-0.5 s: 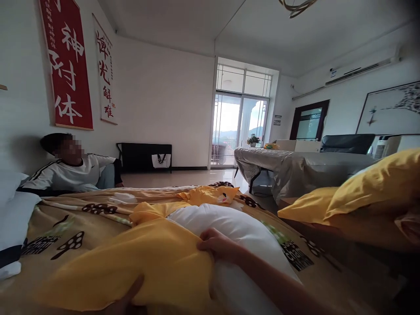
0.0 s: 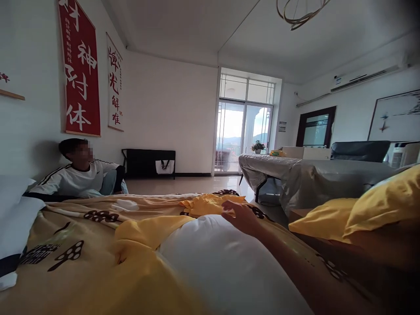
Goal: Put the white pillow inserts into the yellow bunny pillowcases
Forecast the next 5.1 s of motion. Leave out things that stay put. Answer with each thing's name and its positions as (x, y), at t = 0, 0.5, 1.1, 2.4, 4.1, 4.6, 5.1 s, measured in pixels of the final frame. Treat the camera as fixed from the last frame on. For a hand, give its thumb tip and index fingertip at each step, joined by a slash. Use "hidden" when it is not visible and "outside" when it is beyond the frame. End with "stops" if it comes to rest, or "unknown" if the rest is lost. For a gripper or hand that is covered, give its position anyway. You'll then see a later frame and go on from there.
white pillow insert: (220, 262) (216, 255) (260, 251) (274, 258) (267, 253) (267, 253) (274, 255)
yellow bunny pillowcase: hidden hidden (146, 230) (156, 256) (147, 264) (115, 290) (148, 261)
right hand: (221, 220)/(219, 213) (206, 237)/(211, 234) (219, 243)/(209, 240) (218, 200)/(228, 210) (137, 219)/(147, 222) (140, 220)/(156, 233) (171, 195)/(179, 211)

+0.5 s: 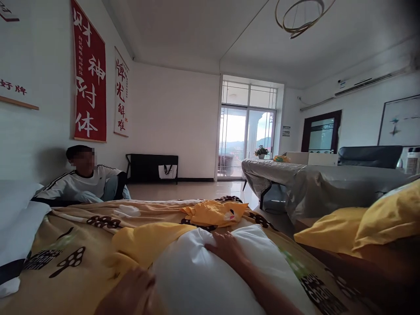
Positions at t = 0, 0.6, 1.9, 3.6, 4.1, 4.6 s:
white pillow insert: (217, 267) (260, 265) (274, 274) (266, 268) (263, 270) (271, 271)
yellow bunny pillowcase: hidden (144, 239) (154, 267) (143, 275) (109, 303) (144, 273)
right hand: (206, 247)/(211, 244) (217, 255)/(207, 252) (218, 210)/(228, 220) (135, 228)/(145, 232) (137, 231)/(153, 244) (169, 206)/(176, 222)

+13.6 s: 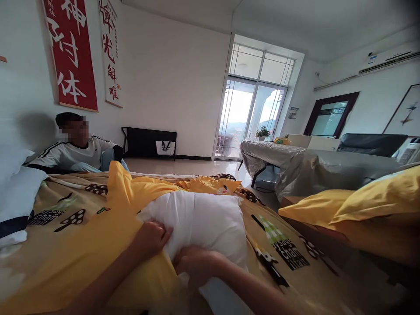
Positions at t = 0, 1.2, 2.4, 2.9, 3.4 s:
white pillow insert: (200, 232) (209, 242) (220, 250) (199, 221) (207, 275)
yellow bunny pillowcase: (121, 236) (113, 217) (104, 216) (150, 214) (191, 212)
left hand: (171, 227)/(162, 239) (184, 190)/(187, 192) (164, 244)/(171, 239) unknown
right hand: (188, 286)/(179, 279) (174, 241)/(168, 220) (248, 243)/(252, 206) (222, 230)/(235, 215) outside/(192, 304)

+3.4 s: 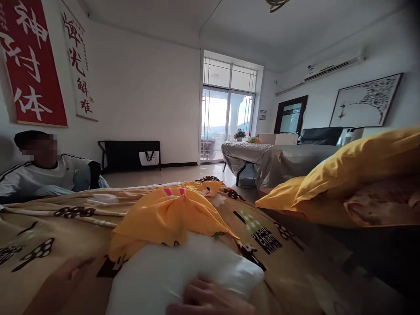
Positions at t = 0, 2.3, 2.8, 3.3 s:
yellow bunny pillowcase: (167, 219) hidden (173, 272) (173, 258)

